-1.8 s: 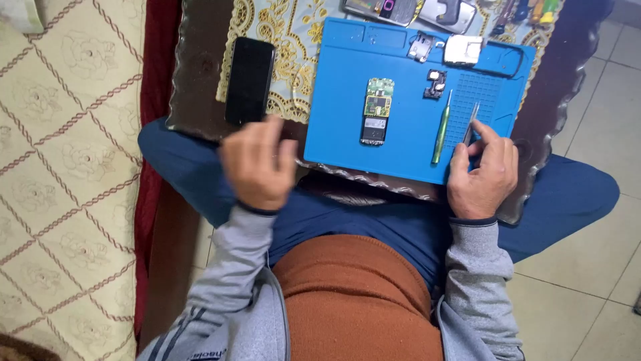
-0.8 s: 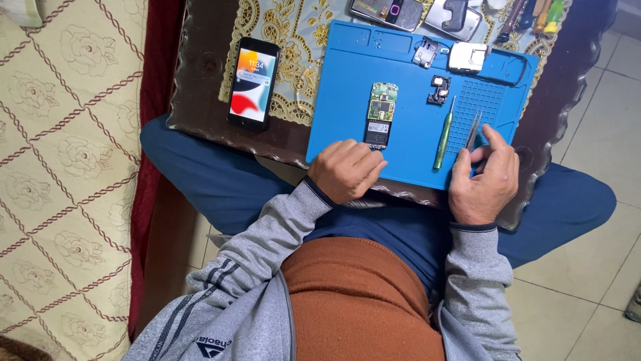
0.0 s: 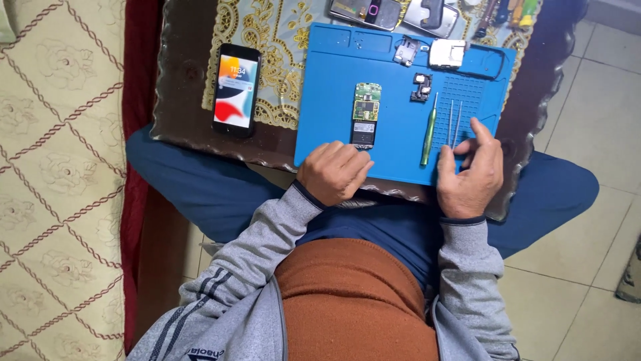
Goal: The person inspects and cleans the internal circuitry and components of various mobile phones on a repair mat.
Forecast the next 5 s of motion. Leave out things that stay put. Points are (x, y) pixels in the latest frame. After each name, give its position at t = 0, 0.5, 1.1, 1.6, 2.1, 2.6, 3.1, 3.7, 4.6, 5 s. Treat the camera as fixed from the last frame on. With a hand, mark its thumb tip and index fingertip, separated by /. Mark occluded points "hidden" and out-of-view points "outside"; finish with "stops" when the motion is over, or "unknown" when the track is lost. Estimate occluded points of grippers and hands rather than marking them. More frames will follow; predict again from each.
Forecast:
green phone circuit board: (366, 115) (366, 115) (362, 125) (363, 124) (357, 130) (355, 131) (358, 140) (357, 143) (360, 117) (373, 141)
left hand: (370, 162)/(365, 161) (368, 155)/(363, 145) (367, 136)/(356, 119) (369, 139)/(360, 121) (353, 144)/(354, 110) (343, 148)/(332, 125) (343, 146)/(334, 138) (344, 146)/(331, 143) (347, 140)/(341, 138) (364, 153)/(359, 148)
right hand: (444, 147)/(473, 120) (449, 147)/(470, 123) (448, 148)/(466, 124) (446, 146)/(464, 125) (449, 147)/(473, 122) (448, 148)/(470, 123) (449, 149)/(467, 125) (449, 149)/(466, 125) (393, 149)/(396, 132) (384, 142)/(380, 146)

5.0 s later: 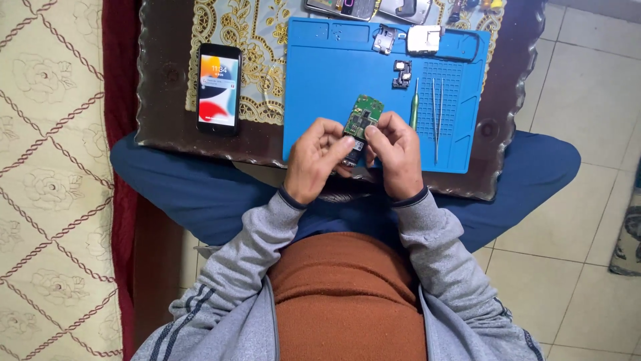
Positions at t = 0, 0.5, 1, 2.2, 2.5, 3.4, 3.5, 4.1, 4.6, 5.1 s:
green phone circuit board: (360, 128) (358, 138) (353, 127) (350, 123) (350, 123) (338, 106) stops
left hand: (351, 139)/(346, 136) (351, 130)/(348, 133) (342, 120)/(343, 123) (337, 116)/(337, 120) (338, 116)/(338, 120) (329, 97)/(329, 101) (332, 97)/(329, 98) (338, 13)/(321, 12) (336, 0)/(328, 4) outside

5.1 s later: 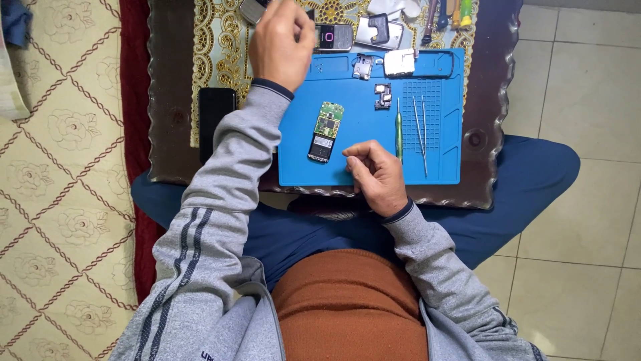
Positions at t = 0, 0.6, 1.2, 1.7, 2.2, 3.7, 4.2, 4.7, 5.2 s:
small black LCD screen: (309, 15) (285, 13) (390, 39) (427, 56) (427, 52) (388, 9) stops
left hand: (303, 22)/(303, 32) (269, 5)/(268, 4) (380, 22)/(374, 25) (419, 38)/(410, 42) (417, 41)/(413, 45) outside (300, 55)/(296, 41) (296, 73)/(287, 53) (333, 56)/(323, 27)

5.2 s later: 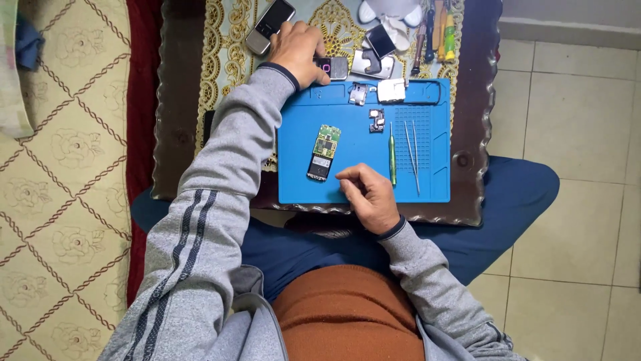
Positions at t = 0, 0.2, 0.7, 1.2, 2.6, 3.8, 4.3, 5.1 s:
phone front housing with keypad: (324, 67) (322, 69) (337, 91) (354, 167) (352, 171) (344, 178) (348, 181) (360, 196)
left hand: (329, 82)/(320, 55) (329, 83)/(318, 59) (333, 83)/(332, 91) (346, 175)/(354, 180) (341, 165)/(339, 166) (338, 172)/(346, 175) (344, 182)/(349, 179) (353, 197)/(360, 195)
right hand: (345, 181)/(337, 179) (343, 181)/(336, 179) (345, 179)/(339, 177) (365, 166)/(354, 168) (359, 170)/(353, 171) (355, 176)/(352, 165) (357, 172)/(356, 158) (357, 158)/(358, 180)

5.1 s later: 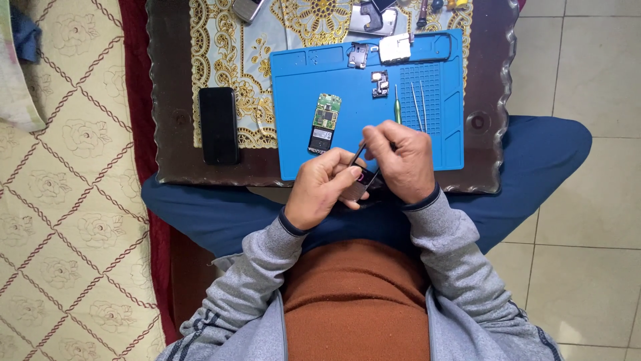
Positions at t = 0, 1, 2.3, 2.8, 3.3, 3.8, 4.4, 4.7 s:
phone front housing with keypad: (365, 168) (355, 150) (354, 157) (357, 156) (331, 141) (323, 137) stops
left hand: (358, 170)/(366, 167) (347, 153)/(354, 150) (346, 159)/(356, 154) (347, 158)/(354, 157) (323, 142)/(330, 142) (314, 137)/(321, 138) stops
right hand: (360, 127)/(362, 152) (374, 140)/(365, 135) (359, 148)/(366, 120) (378, 125)/(375, 137) outside outside outside outside

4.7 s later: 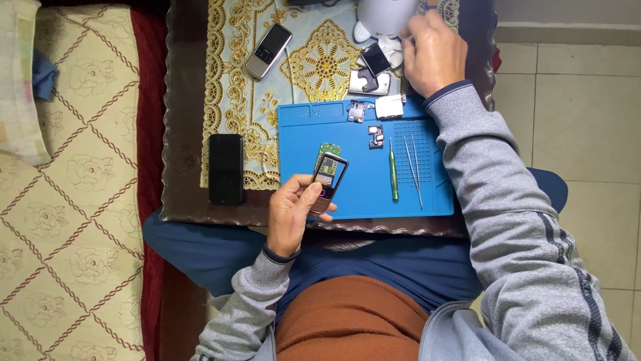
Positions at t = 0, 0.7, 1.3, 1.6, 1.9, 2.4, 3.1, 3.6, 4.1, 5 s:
phone front housing with keypad: (327, 185) (328, 184) (332, 186) (324, 180) (325, 173) (321, 182) (345, 200) (331, 187) (304, 173) (290, 187)
white cleaning wipe: (394, 51) (391, 48) (397, 41) (406, 38) (410, 63) (367, 178) (352, 170) (335, 180) (335, 180) (361, 195)
left hand: (319, 185)/(325, 184) (319, 185)/(326, 183) (322, 186)/(330, 185) (317, 180)/(326, 174) (317, 175)/(320, 163) (309, 182)/(315, 174) (337, 198)/(342, 192) (317, 191)/(327, 182) (294, 185)/(300, 172) (296, 185)/(306, 183)
right hand: (408, 39)/(410, 36) (401, 42)/(404, 44) (414, 33)/(416, 39) (423, 23)/(425, 33) (430, 55)/(434, 61) (372, 164)/(370, 170) (345, 194)/(362, 173) (373, 167)/(367, 160) (360, 181)/(357, 173) (374, 189)/(380, 191)

